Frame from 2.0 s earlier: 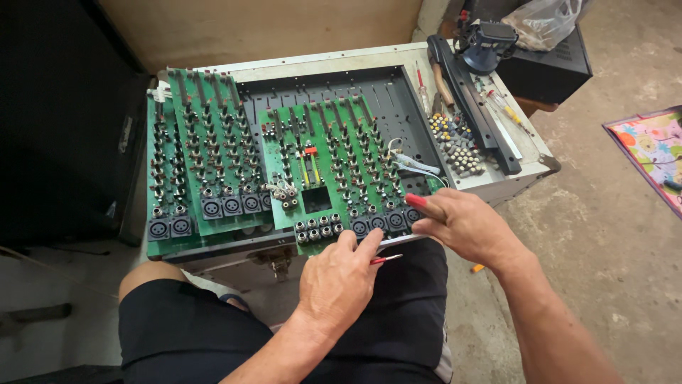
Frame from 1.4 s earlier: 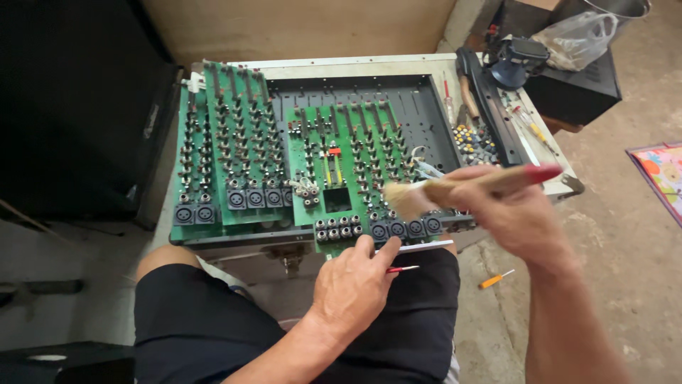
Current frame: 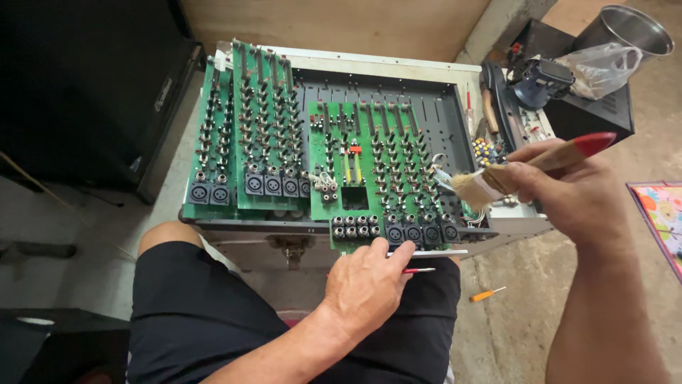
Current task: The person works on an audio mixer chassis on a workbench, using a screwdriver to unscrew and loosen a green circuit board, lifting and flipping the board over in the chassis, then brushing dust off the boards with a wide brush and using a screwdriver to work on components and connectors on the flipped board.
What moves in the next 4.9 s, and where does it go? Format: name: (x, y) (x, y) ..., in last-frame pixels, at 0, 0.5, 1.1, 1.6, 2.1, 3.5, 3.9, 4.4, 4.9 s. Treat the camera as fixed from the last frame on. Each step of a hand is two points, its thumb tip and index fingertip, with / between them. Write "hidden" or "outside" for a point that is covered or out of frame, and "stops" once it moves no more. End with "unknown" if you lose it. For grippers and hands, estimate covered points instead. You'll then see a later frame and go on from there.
wide wooden paintbrush with red tip: (524, 171) (525, 218) (483, 256) (480, 264) (493, 201) (483, 224) (507, 193) (391, 190) (381, 111)
red and clear tester screwdriver: (406, 271) (369, 241) (370, 230) (375, 236) (373, 249) (383, 188) (358, 211) (348, 257) (350, 259)
left hand: (406, 273)/(411, 245) (384, 240)/(388, 229) (377, 235)/(378, 233) (383, 238)/(383, 244) (368, 247)/(374, 233) (378, 196)/(369, 189) (350, 215)/(356, 196) (358, 252)/(359, 246) (361, 254)/(363, 248)
right hand: (515, 168)/(514, 161) (534, 208)/(537, 205) (506, 259)/(501, 253) (498, 266)/(494, 260) (474, 198)/(484, 188) (467, 217)/(474, 211) (496, 186)/(501, 181) (387, 181)/(391, 184) (374, 106)/(385, 102)

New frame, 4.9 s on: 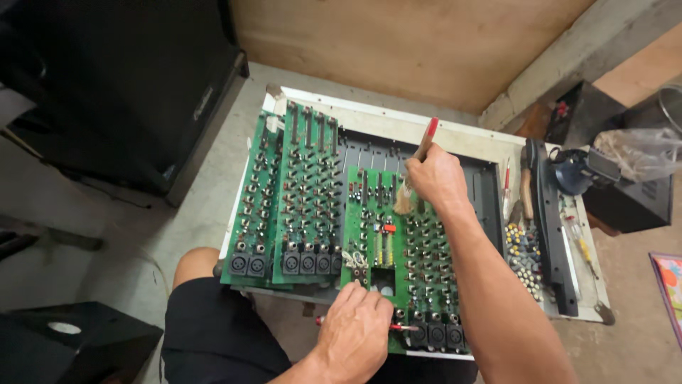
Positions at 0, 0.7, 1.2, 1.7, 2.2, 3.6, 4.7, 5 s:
wide wooden paintbrush with red tip: (418, 166) (422, 156) (400, 130) (387, 129) (413, 127) (420, 122) (415, 135) (392, 142)
red and clear tester screwdriver: (369, 324) (364, 279) (358, 270) stops
left hand: (381, 322)/(383, 315) (378, 272)/(380, 250) (370, 267)/(369, 258) stops
right hand: (412, 162)/(423, 157) (418, 146)/(423, 145) (393, 124)/(399, 121) (379, 128)/(384, 121) (409, 119)/(411, 118) (413, 121)/(423, 116) (412, 129)/(419, 127) (391, 138)/(393, 132)

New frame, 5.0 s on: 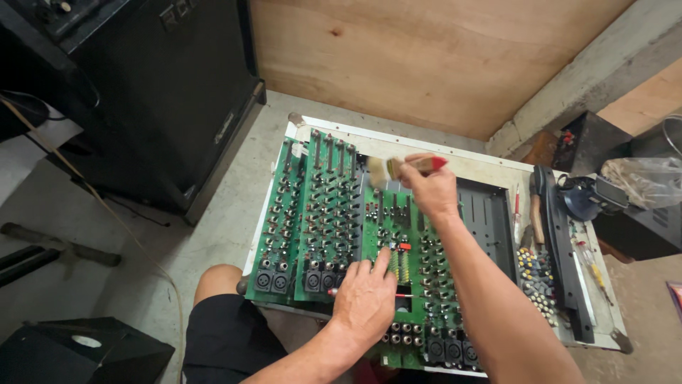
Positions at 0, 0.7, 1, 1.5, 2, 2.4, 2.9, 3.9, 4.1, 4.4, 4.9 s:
wide wooden paintbrush with red tip: (405, 169) (452, 158) (458, 154) (452, 159) (490, 170) (478, 173) (442, 167) (487, 233) (473, 221) (436, 199) (438, 205)
red and clear tester screwdriver: (374, 294) (377, 295) (377, 295) (375, 294) (374, 297) (375, 298) (379, 297) (374, 298) (379, 310) (362, 314) (380, 281)
left hand: (385, 292)/(384, 283) (386, 293)/(385, 285) (387, 293)/(385, 284) (387, 293)/(386, 284) (385, 295)/(386, 286) (386, 295)/(385, 285) (391, 294)/(389, 285) (389, 292)/(389, 281) (395, 305)/(397, 293) (379, 310)/(378, 301) (368, 280)/(370, 273)
right hand: (404, 165)/(406, 159) (452, 146)/(453, 147) (460, 143)/(466, 141) (453, 147)/(468, 149) (487, 157)/(513, 150) (473, 164)/(494, 157) (433, 160)/(452, 152) (501, 228)/(505, 220) (476, 216)/(479, 211) (438, 191)/(440, 189) (440, 196)/(443, 192)

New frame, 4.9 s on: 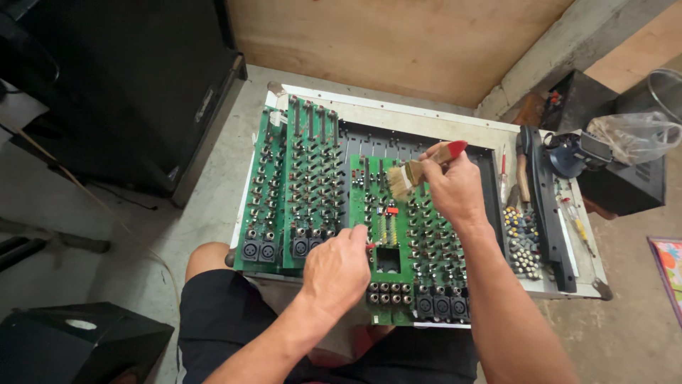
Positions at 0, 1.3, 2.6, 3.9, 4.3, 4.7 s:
wide wooden paintbrush with red tip: (424, 169) (468, 225) (370, 188) (370, 220) (345, 178) (343, 193)
red and clear tester screwdriver: (369, 246) (367, 255) (357, 244) (360, 233) (422, 248) (428, 265)
left hand: (356, 247)/(359, 240) (366, 262)/(355, 252) (349, 252)/(349, 239) (372, 211)/(388, 204) (358, 179)/(365, 170) (354, 206)/(337, 175)
right hand: (426, 159)/(428, 155) (470, 214)/(464, 215) (372, 175)/(377, 178) (365, 266)/(362, 254) (426, 262)/(428, 259) (426, 270)/(435, 261)

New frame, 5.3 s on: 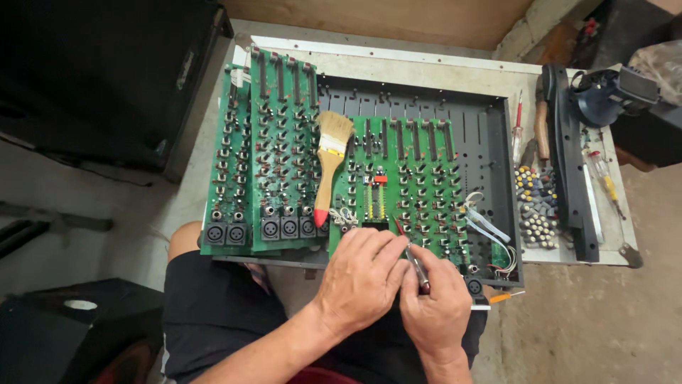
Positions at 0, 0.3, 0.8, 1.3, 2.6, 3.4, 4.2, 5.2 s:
red and clear tester screwdriver: (413, 259) (410, 262) (408, 266) (407, 261) (407, 258) (415, 256) (413, 273) (421, 260)
left hand: (407, 263)/(403, 239) (394, 271)/(402, 240) stops
right hand: (409, 263)/(414, 248) (403, 264)/(410, 250) (402, 270)/(407, 254) (402, 268)/(407, 251) (403, 264)/(407, 247) (411, 264)/(419, 250) (406, 275)/(413, 261) (419, 265)/(428, 254)

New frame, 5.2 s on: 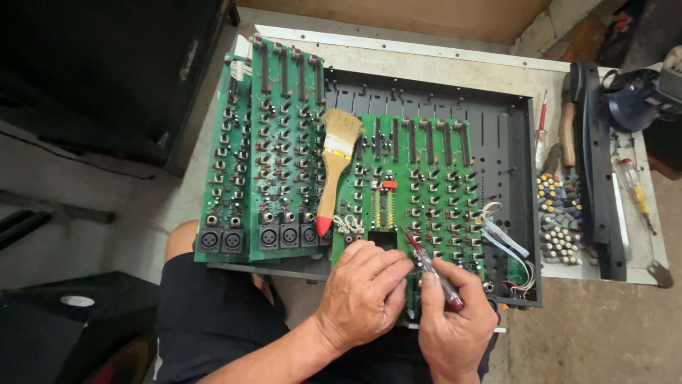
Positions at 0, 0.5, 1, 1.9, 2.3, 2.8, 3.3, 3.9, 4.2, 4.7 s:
red and clear tester screwdriver: (430, 269) (430, 270) (431, 261) (420, 250) (425, 262) stops
left hand: (404, 284)/(409, 261) (405, 281)/(402, 272) (408, 283)/(403, 273) (406, 282)/(403, 271) (405, 285)/(404, 272) (405, 285)/(403, 272) (405, 285)/(404, 272) (405, 283)/(404, 272) (406, 283)/(405, 262) (407, 283)/(414, 242)
right hand: (428, 275)/(439, 263) (430, 279)/(440, 267) (428, 267)/(438, 254) (415, 259)/(425, 244) (421, 266)/(430, 255) (422, 266)/(432, 253) (426, 266)/(433, 255) (425, 263)/(434, 253) (424, 264)/(431, 255) (421, 264)/(428, 254)

